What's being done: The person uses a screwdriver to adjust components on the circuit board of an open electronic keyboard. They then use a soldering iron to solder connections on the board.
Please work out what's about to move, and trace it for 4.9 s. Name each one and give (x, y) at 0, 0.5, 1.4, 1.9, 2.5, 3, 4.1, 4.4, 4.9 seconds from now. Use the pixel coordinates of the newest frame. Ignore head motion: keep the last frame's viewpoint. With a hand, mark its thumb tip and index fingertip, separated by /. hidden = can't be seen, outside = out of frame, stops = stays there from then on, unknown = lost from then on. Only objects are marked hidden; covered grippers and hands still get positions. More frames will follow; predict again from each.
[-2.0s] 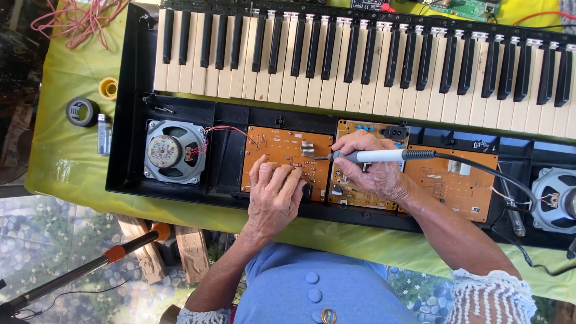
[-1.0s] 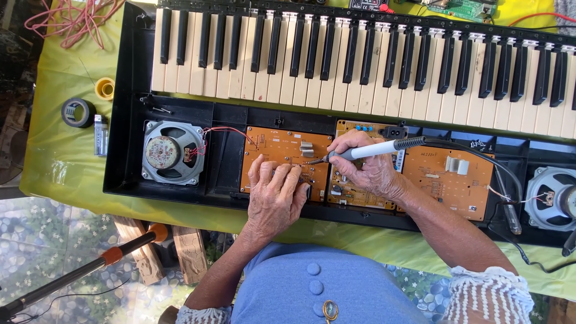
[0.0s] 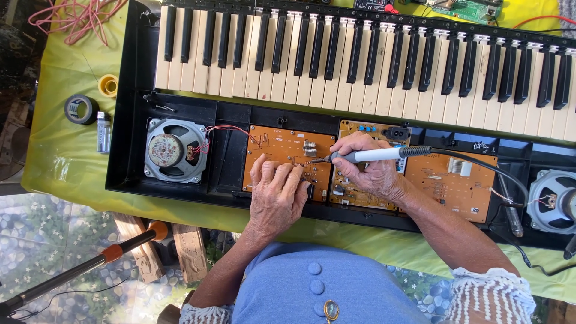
white-handled soldering iron: (375, 155) (374, 153) (437, 135) (441, 136) (372, 157) (369, 154) (365, 160) (379, 158) (363, 164)
left hand: (307, 181)/(301, 168) (295, 180)/(299, 167) (290, 181)/(300, 169) (292, 180)/(300, 170) (286, 181)/(291, 167) (300, 184)/(295, 173) (280, 182)/(289, 168) (282, 182)/(292, 173) (283, 183)/(292, 175)
right hand: (329, 157)/(339, 153) (330, 156)/(339, 152) (384, 127)/(394, 125) (388, 128)/(396, 125) (330, 163)/(338, 156) (328, 161)/(336, 152) (322, 166)/(332, 157) (333, 163)/(341, 159) (321, 170)/(329, 163)

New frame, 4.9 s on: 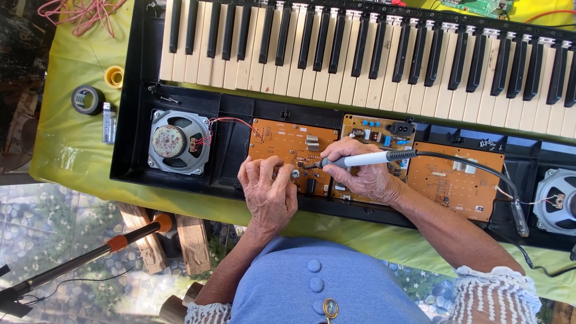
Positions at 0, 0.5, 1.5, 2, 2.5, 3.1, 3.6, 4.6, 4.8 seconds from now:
white-handled soldering iron: (364, 159) (360, 165) (447, 112) (429, 113) (428, 109) (441, 111) (438, 100) (418, 103) (421, 100)
left hand: (284, 177)/(292, 170) (283, 177)/(292, 168) (287, 175)/(296, 171) (291, 176)/(297, 170) (357, 147)/(356, 133) (362, 145)/(371, 121) stops
right hand: (322, 165)/(330, 158) (320, 169)/(328, 163) (409, 103)/(418, 102) (397, 106)/(404, 104) (395, 104)/(401, 103) (407, 100)/(414, 99) (409, 93)/(416, 92) (397, 102)/(399, 100) (400, 102)/(402, 100)

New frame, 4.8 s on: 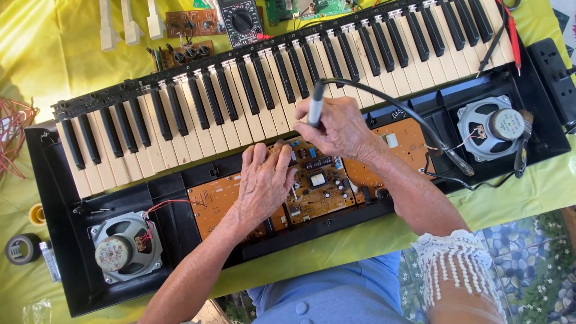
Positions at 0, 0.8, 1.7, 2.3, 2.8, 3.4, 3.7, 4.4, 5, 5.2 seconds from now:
white-handled soldering iron: (315, 110) (345, 89) (315, 120) (321, 136) (315, 144) (328, 147) (322, 166) (326, 160) (314, 172) (312, 173)
left hand: (293, 166)/(287, 147) (293, 166)/(288, 148) (294, 172)/(287, 150) (287, 166)/(287, 151) (284, 165)/(287, 153) (277, 166)/(286, 153) (277, 167)/(285, 153) (276, 167)/(285, 153) (284, 170)/(286, 155) (299, 182)/(289, 155)
right hand: (300, 119)/(300, 116) (321, 97)/(324, 99) (299, 125)/(300, 123) (290, 132)/(314, 138) (287, 145)/(311, 143) (291, 146)/(314, 156) (284, 171)/(306, 163) (286, 163)/(309, 166) (278, 172)/(300, 174) (276, 172)/(298, 173)

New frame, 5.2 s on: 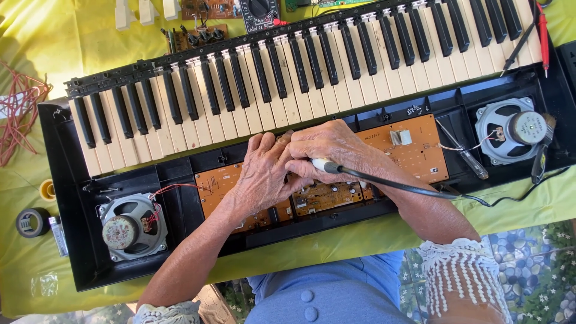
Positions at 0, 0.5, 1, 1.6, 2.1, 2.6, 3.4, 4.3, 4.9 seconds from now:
white-handled soldering iron: (320, 164) (326, 157) (332, 148) (351, 133) (339, 132) (353, 128) (359, 111) (373, 112) (397, 101)
left hand: (306, 173)/(298, 145) (310, 199)/(300, 141) (307, 198)/(300, 143) stops
right hand: (284, 160)/(306, 164) (290, 151)/(313, 157) (299, 146)/(323, 152) (311, 135)/(331, 143) (310, 129)/(328, 143) (317, 131)/(336, 142) (331, 106)/(332, 129) (344, 100)/(347, 127) (366, 84)/(367, 115)

